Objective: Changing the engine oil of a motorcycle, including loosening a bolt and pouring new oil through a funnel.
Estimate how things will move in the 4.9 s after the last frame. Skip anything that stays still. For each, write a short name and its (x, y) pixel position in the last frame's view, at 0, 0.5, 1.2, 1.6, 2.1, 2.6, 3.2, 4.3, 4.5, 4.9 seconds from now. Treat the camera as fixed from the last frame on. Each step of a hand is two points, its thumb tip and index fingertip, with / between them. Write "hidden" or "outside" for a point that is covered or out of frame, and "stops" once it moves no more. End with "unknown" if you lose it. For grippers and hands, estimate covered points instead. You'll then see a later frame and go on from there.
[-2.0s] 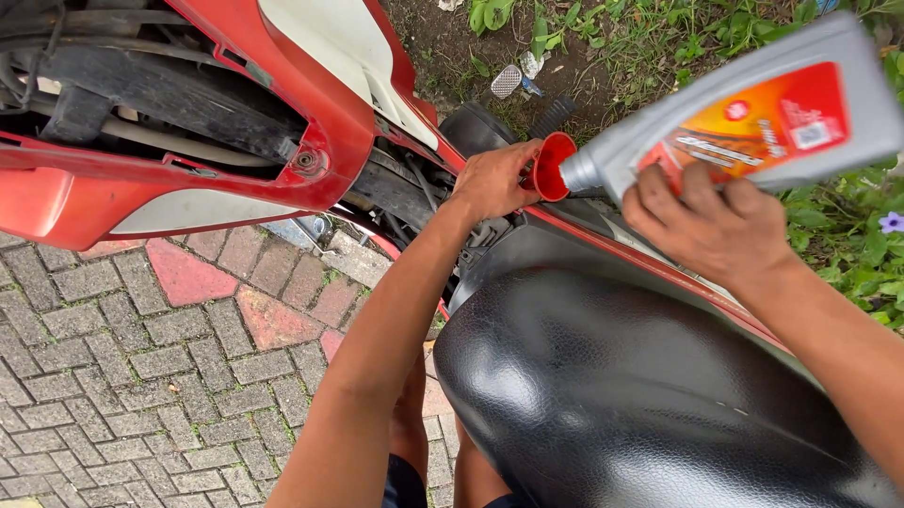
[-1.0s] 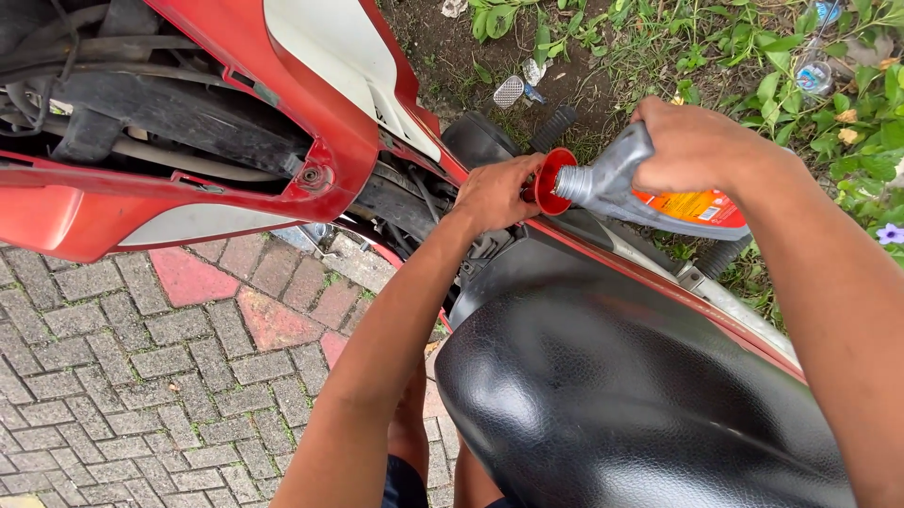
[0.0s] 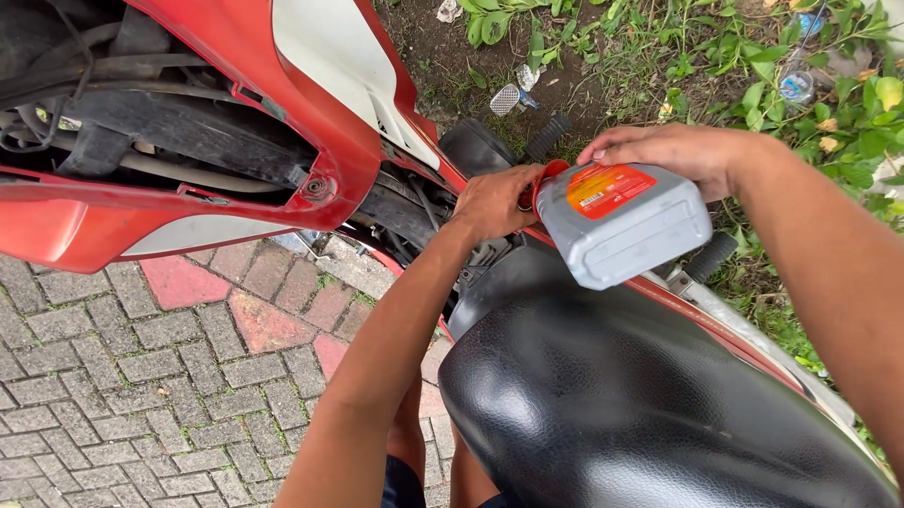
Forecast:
grey oil bottle with orange label: (619, 219) (633, 190) (637, 198) (678, 185) (668, 222) (641, 241) (658, 224) hidden hidden hidden
right hand: (598, 160)/(582, 161) (636, 178)/(597, 163) (635, 244)/(609, 205) (655, 234)/(630, 218) (680, 237)/(649, 179) (644, 256)/(640, 199) (660, 247)/(658, 194) unknown

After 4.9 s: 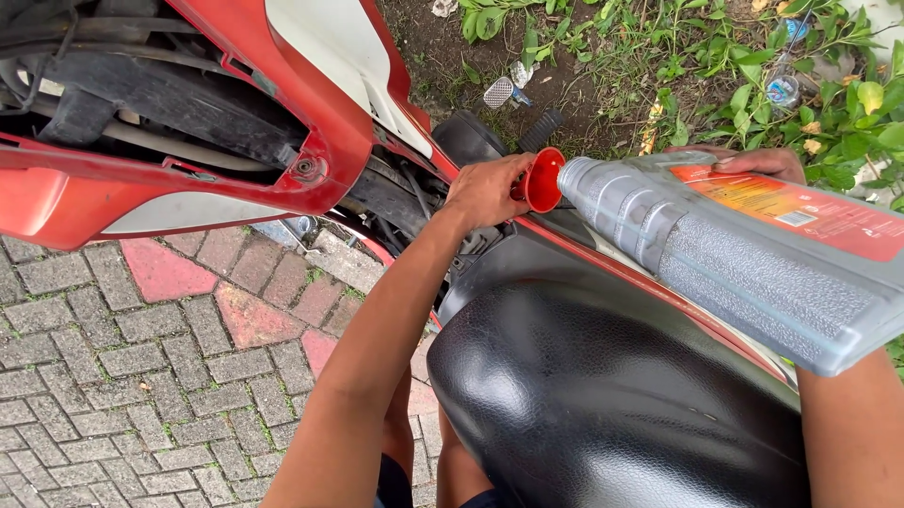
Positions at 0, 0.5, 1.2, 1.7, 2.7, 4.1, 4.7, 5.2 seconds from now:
grey oil bottle with orange label: hidden hidden hidden hidden (739, 238) (644, 206) stops

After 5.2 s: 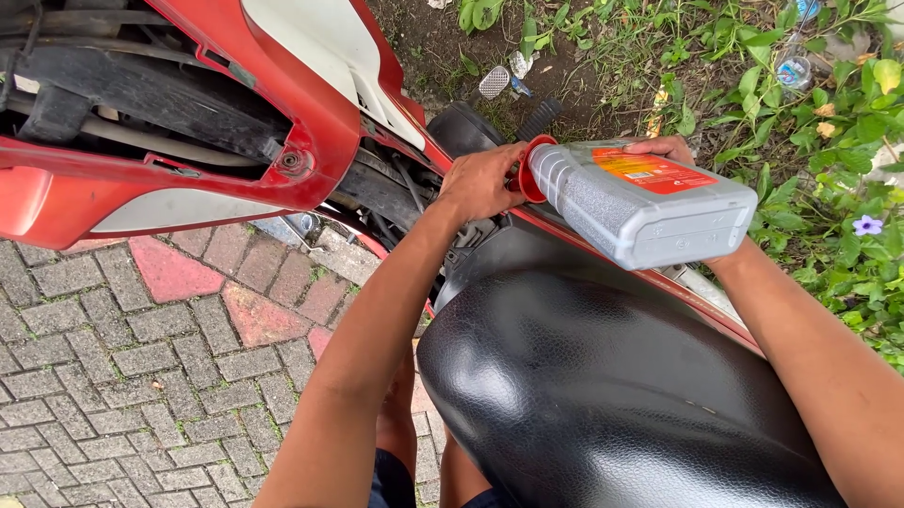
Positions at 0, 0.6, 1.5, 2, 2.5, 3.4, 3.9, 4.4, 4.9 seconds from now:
grey oil bottle with orange label: (643, 199) (640, 199) (627, 206) (711, 186) (773, 118) outside outside outside outside
red plastic funnel: (531, 168) (530, 167) (534, 159) (535, 167) (537, 166) (524, 146) (561, 103) (617, 108) (625, 102)
left hand: (522, 197)/(531, 151) (525, 197)/(532, 151) (522, 195)/(530, 147) (524, 196)/(533, 142) (524, 196)/(532, 140) (530, 182)/(526, 139) (568, 146)/(568, 86) (599, 140)/(631, 67) (617, 134)/(637, 50)
right hand: (647, 206)/(631, 149) (645, 208)/(624, 152) (621, 223)/(618, 161) (713, 170)/(680, 139) (727, 182)/(688, 161) outside/(891, 64) outside (789, 130)/(811, 104) (785, 140)/(792, 119)

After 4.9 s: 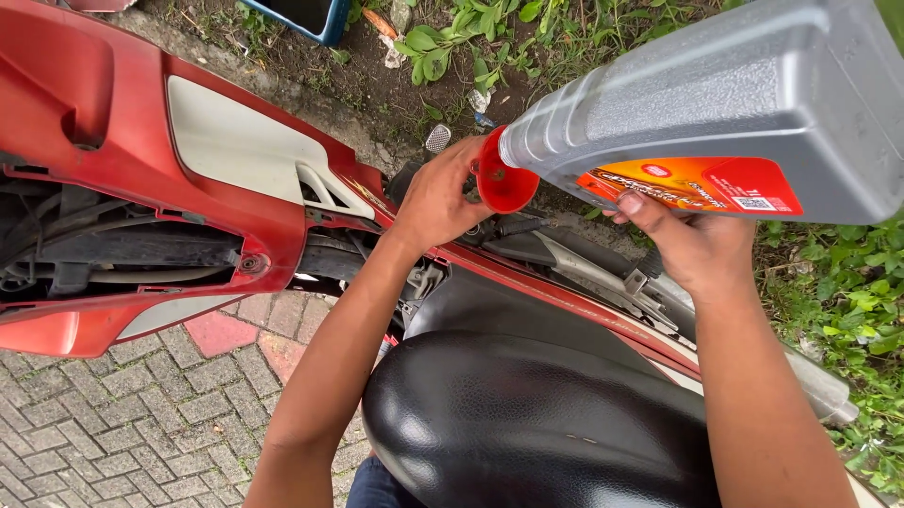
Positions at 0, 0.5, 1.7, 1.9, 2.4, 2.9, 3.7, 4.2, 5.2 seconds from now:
grey oil bottle with orange label: (713, 127) (648, 132) (532, 170) (526, 173) (535, 169) (540, 163) (561, 150) (531, 168) (529, 167)
red plastic funnel: (504, 175) (486, 180) (459, 220) (460, 223) (457, 216) (456, 204) (457, 200) (454, 206) (461, 208)
left hand: (506, 200)/(502, 134) (513, 214)/(496, 137) (476, 237)/(466, 188) (475, 241)/(466, 191) (472, 238)/(462, 198) (471, 229)/(453, 201) (472, 227)/(453, 202) (471, 228)/(452, 203) (469, 228)/(452, 190)
right hand: (627, 198)/(637, 176) (582, 216)/(601, 180) (517, 229)/(533, 203) (516, 231)/(532, 203) (523, 228)/(538, 198) (523, 221)/(537, 193) (535, 212)/(549, 194) (512, 224)/(530, 190) (509, 223)/(523, 194)

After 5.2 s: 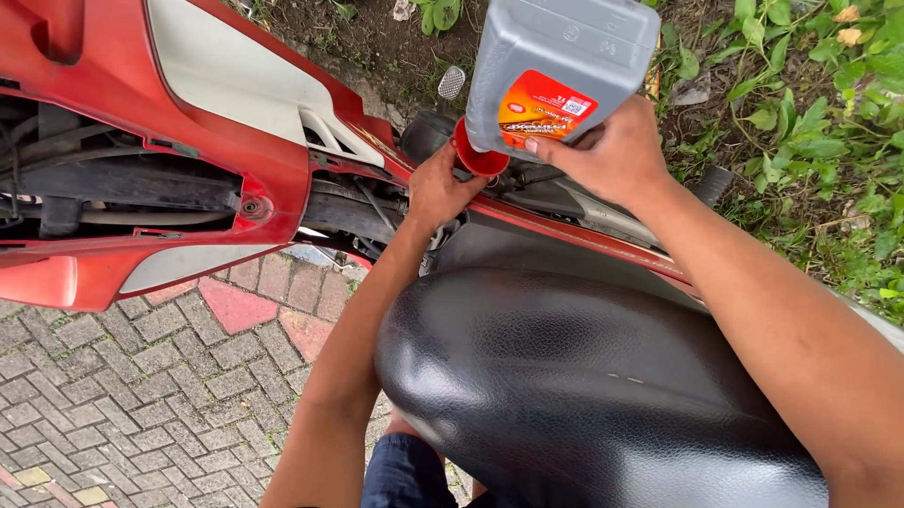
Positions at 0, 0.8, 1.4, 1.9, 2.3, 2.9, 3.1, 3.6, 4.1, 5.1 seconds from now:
grey oil bottle with orange label: (555, 78) (619, 45) (727, 12) outside outside outside outside outside outside (121, 370)
red plastic funnel: (477, 152) (471, 152) (454, 97) outside hidden hidden outside outside outside outside
left hand: (487, 174)/(468, 132) (483, 181)/(465, 142) (480, 139)/(457, 108) outside unknown
right hand: (533, 148)/(548, 113) (567, 97)/(586, 81) (679, 23)/(693, 22) (863, 4)/(893, 10) outside outside outside outside outside (118, 378)/(136, 388)

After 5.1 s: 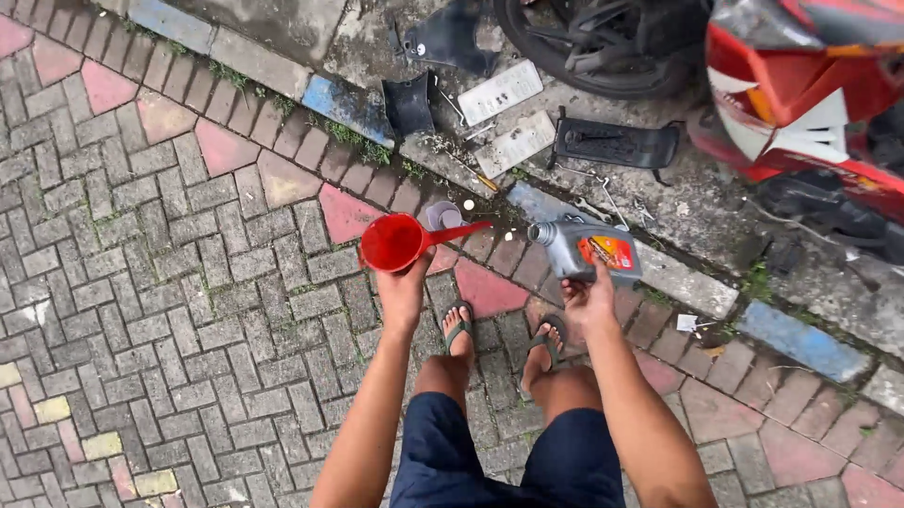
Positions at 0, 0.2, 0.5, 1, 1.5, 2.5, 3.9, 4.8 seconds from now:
grey oil bottle with orange label: (586, 251) (568, 243) (545, 236) (536, 218) (511, 235) (497, 237) (541, 202) (542, 201)
red plastic funnel: (403, 241) (421, 227) (448, 214) (450, 247) (456, 241) (476, 218) (557, 171) (560, 172)
left hand: (432, 253)/(405, 233) (444, 237)/(429, 221) (464, 229)/(455, 214) (463, 261)/(457, 243) (469, 256)/(464, 235) (461, 264)/(445, 232) (462, 282)/(454, 260) (465, 281)/(457, 260)
right hand: (594, 253)/(579, 277) (580, 245)/(565, 264) (559, 245)/(537, 247) (545, 230)/(525, 228) (526, 241)/(506, 247) (510, 241)/(493, 250) (553, 208)/(530, 208) (556, 211)/(530, 210)

